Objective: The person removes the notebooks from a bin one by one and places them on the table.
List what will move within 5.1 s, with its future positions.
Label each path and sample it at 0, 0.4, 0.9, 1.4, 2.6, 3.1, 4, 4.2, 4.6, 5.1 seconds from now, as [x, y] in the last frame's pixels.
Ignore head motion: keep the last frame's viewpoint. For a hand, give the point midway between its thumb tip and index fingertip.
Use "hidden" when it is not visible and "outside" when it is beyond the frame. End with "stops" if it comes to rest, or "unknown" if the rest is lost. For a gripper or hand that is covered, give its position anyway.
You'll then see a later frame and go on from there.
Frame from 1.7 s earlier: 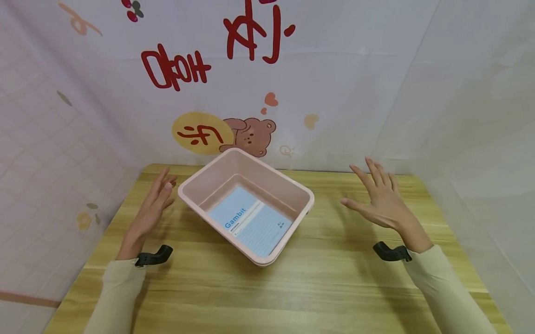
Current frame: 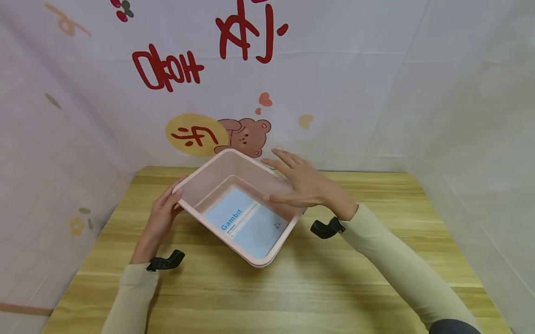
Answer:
light blue Gambit notebook: [245, 222] [245, 222] [245, 222] [245, 222] [245, 222] [244, 224] [246, 223] [246, 222] [247, 217] [246, 210]
right hand: [265, 179] [244, 179] [224, 185] [211, 198] [210, 220] [215, 225] [212, 217] [215, 218] [211, 215] [209, 209]

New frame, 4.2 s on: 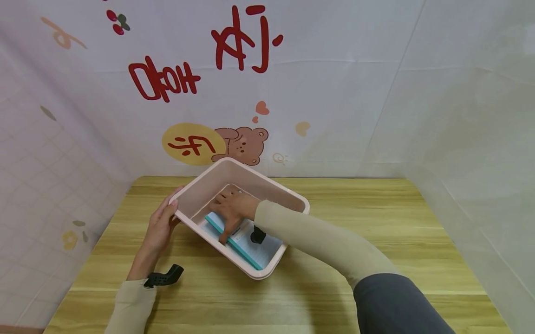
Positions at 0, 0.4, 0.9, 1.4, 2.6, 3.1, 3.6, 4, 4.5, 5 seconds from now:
light blue Gambit notebook: [244, 231] [245, 226] [244, 219] [241, 211] [249, 183] [286, 160] [324, 157] [340, 169] [340, 189] [334, 198]
right hand: [212, 227] [209, 224] [206, 218] [201, 203] [217, 153] [256, 126] [301, 127] [321, 143] [319, 163] [314, 173]

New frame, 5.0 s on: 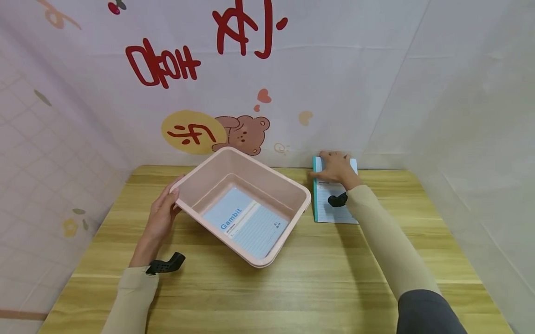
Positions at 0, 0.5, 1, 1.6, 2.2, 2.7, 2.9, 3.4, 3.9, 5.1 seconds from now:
right hand: [315, 165] [313, 171] [314, 173] [314, 168] [305, 159] [289, 152] [278, 154] [251, 164] [226, 183] [210, 211]

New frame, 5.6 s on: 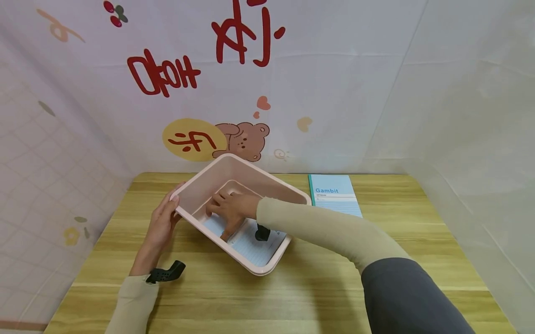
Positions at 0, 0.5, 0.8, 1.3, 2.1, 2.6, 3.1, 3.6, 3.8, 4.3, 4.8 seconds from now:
light blue Gambit notebook: [244, 230] [245, 230] [246, 230] [248, 225] [247, 219] [243, 212] [238, 201] [242, 194] [244, 189] [256, 171] [299, 149]
right hand: [214, 229] [215, 226] [215, 224] [211, 222] [208, 214] [205, 205] [205, 189] [210, 175] [211, 168] [223, 139] [267, 121]

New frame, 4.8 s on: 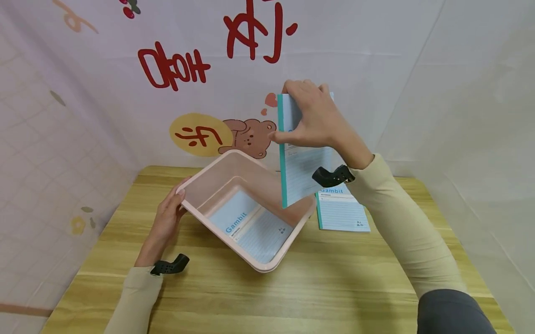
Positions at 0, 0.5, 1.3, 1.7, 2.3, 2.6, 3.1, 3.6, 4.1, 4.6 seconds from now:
light blue Gambit notebook: [308, 148] [352, 147] [393, 179] [398, 194] [392, 201] stops
right hand: [277, 118] [334, 119] [370, 154] [373, 168] [367, 177] [364, 181] [364, 181] [365, 179] [362, 177] [352, 170]

